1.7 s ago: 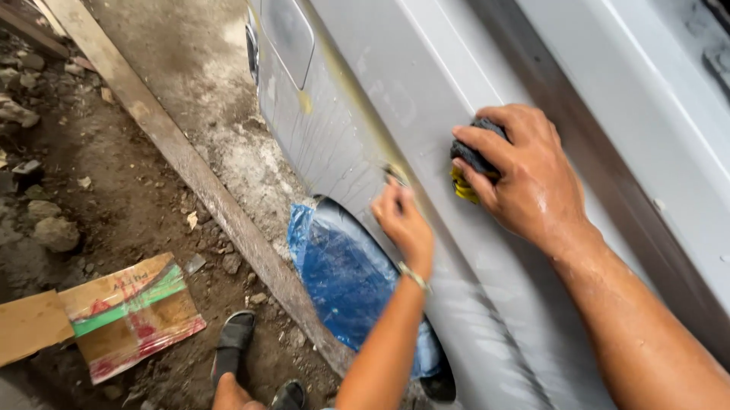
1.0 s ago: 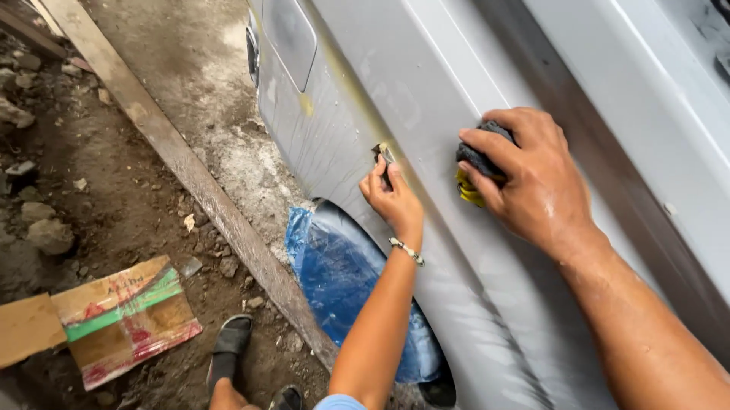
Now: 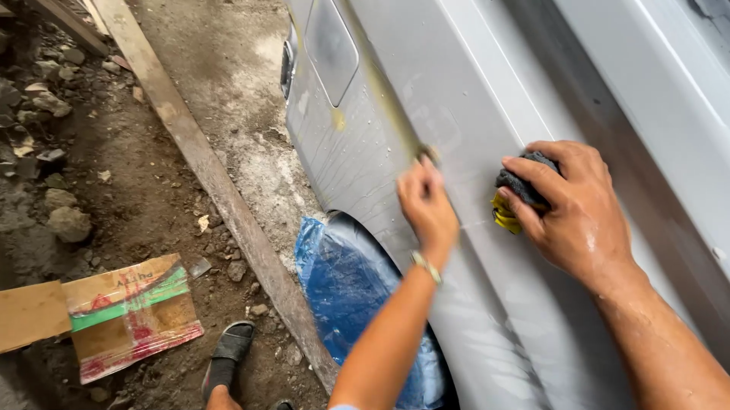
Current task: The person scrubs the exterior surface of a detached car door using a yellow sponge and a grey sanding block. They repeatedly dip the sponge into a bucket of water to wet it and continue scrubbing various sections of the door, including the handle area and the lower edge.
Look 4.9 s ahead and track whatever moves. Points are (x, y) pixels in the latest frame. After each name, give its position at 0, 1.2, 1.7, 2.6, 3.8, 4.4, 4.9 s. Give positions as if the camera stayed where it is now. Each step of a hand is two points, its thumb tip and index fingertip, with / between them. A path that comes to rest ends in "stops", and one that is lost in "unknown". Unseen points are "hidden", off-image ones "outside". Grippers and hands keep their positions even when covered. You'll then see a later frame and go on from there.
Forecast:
small folded piece of sandpaper: (425, 155) (406, 154) (445, 211) (427, 172) (425, 189) (436, 185) (375, 76)
yellow and grey sponge: (516, 195) (500, 167) (493, 159) (492, 164) (491, 161) (465, 113) (439, 55)
left hand: (441, 179)/(436, 169) (428, 182)/(418, 169) (447, 211)/(440, 201) (435, 187)/(426, 172) (443, 213)/(432, 199) (440, 187)/(433, 172) (388, 98)/(384, 92)
right hand: (505, 196)/(509, 164) (491, 171)/(491, 137) (481, 163)/(483, 129) (481, 167)/(480, 133) (479, 162)/(481, 129) (455, 110)/(455, 75) (431, 54)/(432, 18)

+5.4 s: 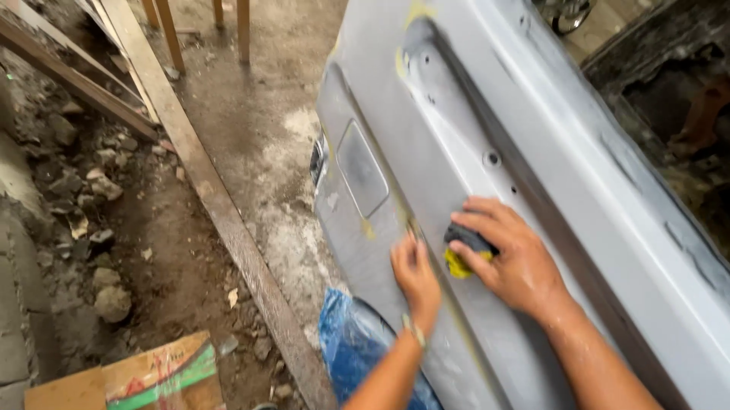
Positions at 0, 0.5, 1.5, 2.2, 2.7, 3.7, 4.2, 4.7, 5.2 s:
small folded piece of sandpaper: (413, 231) (394, 204) (391, 196) (388, 199) (396, 211) (392, 200) (445, 296) (428, 269) (433, 274)
left hand: (413, 234)/(408, 225) (403, 221)/(398, 214) (401, 220)/(396, 214) (397, 221)/(393, 215) (398, 221)/(391, 212) (405, 229)/(399, 220) (441, 295)/(426, 276) (437, 291)/(428, 276) (433, 282)/(425, 270)

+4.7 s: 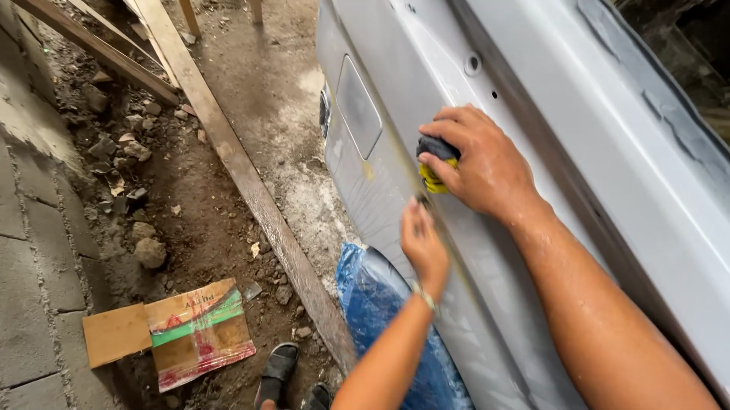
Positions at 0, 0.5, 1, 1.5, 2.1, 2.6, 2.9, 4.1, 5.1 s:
small folded piece of sandpaper: (421, 202) (426, 206) (423, 221) (404, 178) (402, 180) (424, 200) (399, 176) (413, 194) (377, 119)
yellow and grey sponge: (436, 161) (437, 155) (435, 162) (435, 155) (433, 155) (436, 156) (431, 138) (440, 132) (437, 129)
left hand: (429, 222)/(421, 209) (425, 214)/(418, 204) (428, 224)/(425, 225) (417, 195)/(415, 200) (411, 196)/(413, 203) (422, 204)/(422, 210) (404, 183)/(400, 185) (413, 194)/(406, 186) (391, 145)/(390, 144)
right hand: (426, 162)/(426, 133) (424, 158)/(424, 129) (426, 157)/(426, 128) (427, 157)/(426, 129) (422, 156)/(421, 128) (424, 152)/(425, 124) (436, 169)/(415, 157) (426, 142)/(436, 124) (421, 143)/(435, 130)

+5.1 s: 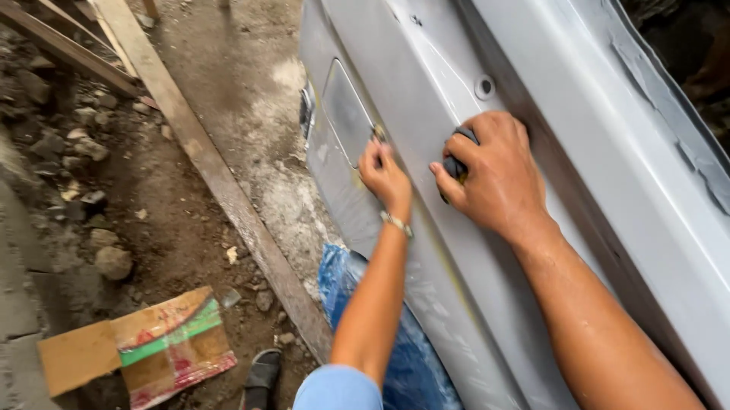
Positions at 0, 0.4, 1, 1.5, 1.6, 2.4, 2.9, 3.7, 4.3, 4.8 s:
small folded piece of sandpaper: (378, 136) (399, 162) (383, 148) (416, 205) (408, 190) (437, 254) (440, 262) (448, 258) (485, 328) (450, 261)
yellow and grey sponge: (455, 162) (457, 165) (452, 158) (452, 155) (452, 157) (460, 180) (551, 346) (551, 349) (547, 344) (546, 328)
left hand: (392, 163)/(390, 162) (405, 178)/(399, 172) (398, 168)/(395, 164) (421, 209)/(413, 201) (413, 198)/(406, 191) (451, 272)/(441, 263) (457, 292)/(449, 286) (463, 285)/(457, 278) (491, 338)/(482, 320) (461, 276)/(456, 269)
right hand: (437, 175)/(454, 163) (435, 172)/(450, 159) (436, 175)/(450, 161) (434, 168)/(449, 157) (433, 170)/(450, 161) (442, 183)/(456, 174) (530, 351)/(540, 335) (526, 351)/(538, 336) (524, 345)/(536, 328) (520, 333)/(531, 314)

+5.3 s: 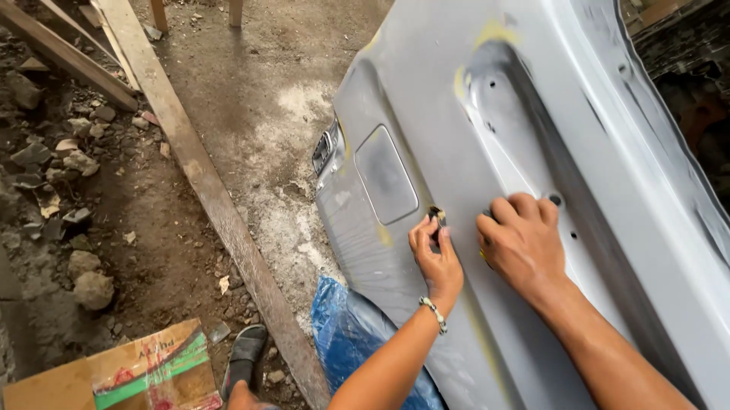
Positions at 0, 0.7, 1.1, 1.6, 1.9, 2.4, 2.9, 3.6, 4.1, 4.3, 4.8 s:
small folded piece of sandpaper: (437, 218) (392, 120) (380, 97) (388, 119) (380, 104) (399, 142) (374, 108) (392, 135) (403, 148) (407, 176) (399, 152)
yellow and grey sponge: (485, 237) (447, 141) (448, 140) (446, 138) (443, 139) (441, 139) (439, 135) (439, 135) (443, 134) (447, 145) (475, 192)
left hand: (444, 230)/(439, 222) (401, 137)/(400, 138) (388, 113)/(389, 117) (390, 126)/(390, 127) (391, 127)/(391, 129) (401, 139)/(395, 127) (385, 124)/(383, 130) (403, 153)/(400, 157) (411, 166)/(405, 160) (413, 187)/(410, 186) (412, 173)/(413, 177)
right hand: (484, 231)/(487, 232) (433, 133)/(452, 133) (434, 134)/(451, 131) (429, 134)/(447, 131) (428, 134)/(446, 132) (425, 134)/(443, 132) (422, 133)/(441, 127) (423, 132)/(440, 129) (425, 132)/(441, 127) (435, 144)/(454, 141) (461, 203)/(470, 185)

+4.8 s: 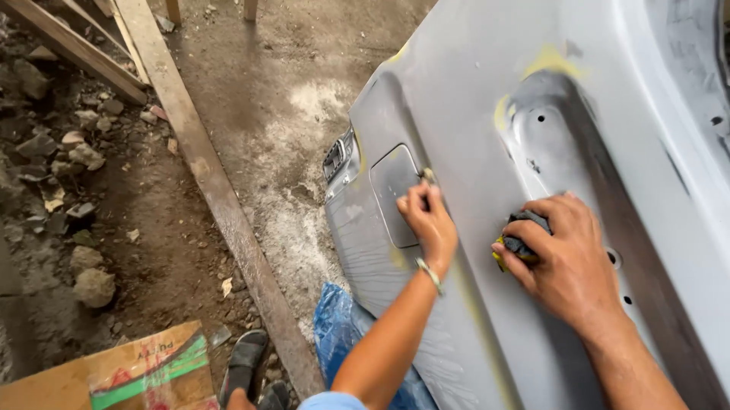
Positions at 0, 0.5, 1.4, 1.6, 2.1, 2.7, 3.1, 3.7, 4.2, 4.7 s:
small folded piece of sandpaper: (427, 177) (447, 225) (425, 189) (450, 250) (437, 223) (447, 238) (436, 234) (459, 289) (422, 237) (436, 274)
yellow and grey sponge: (518, 240) (517, 240) (514, 230) (515, 234) (512, 228) stops
left hand: (440, 201)/(440, 204) (448, 218)/(446, 217) (440, 215)/(436, 214) (453, 249)/(446, 244) (450, 248)/(443, 238) (456, 261)/(449, 248) (450, 257)/(441, 246) (462, 291)/(457, 279) (434, 255)/(430, 250) (439, 282)/(434, 275)
right hand: (500, 250)/(513, 232) (501, 246)/(512, 231) (502, 238)/(511, 227) (503, 240)/(514, 226) (500, 234)/(511, 222) stops

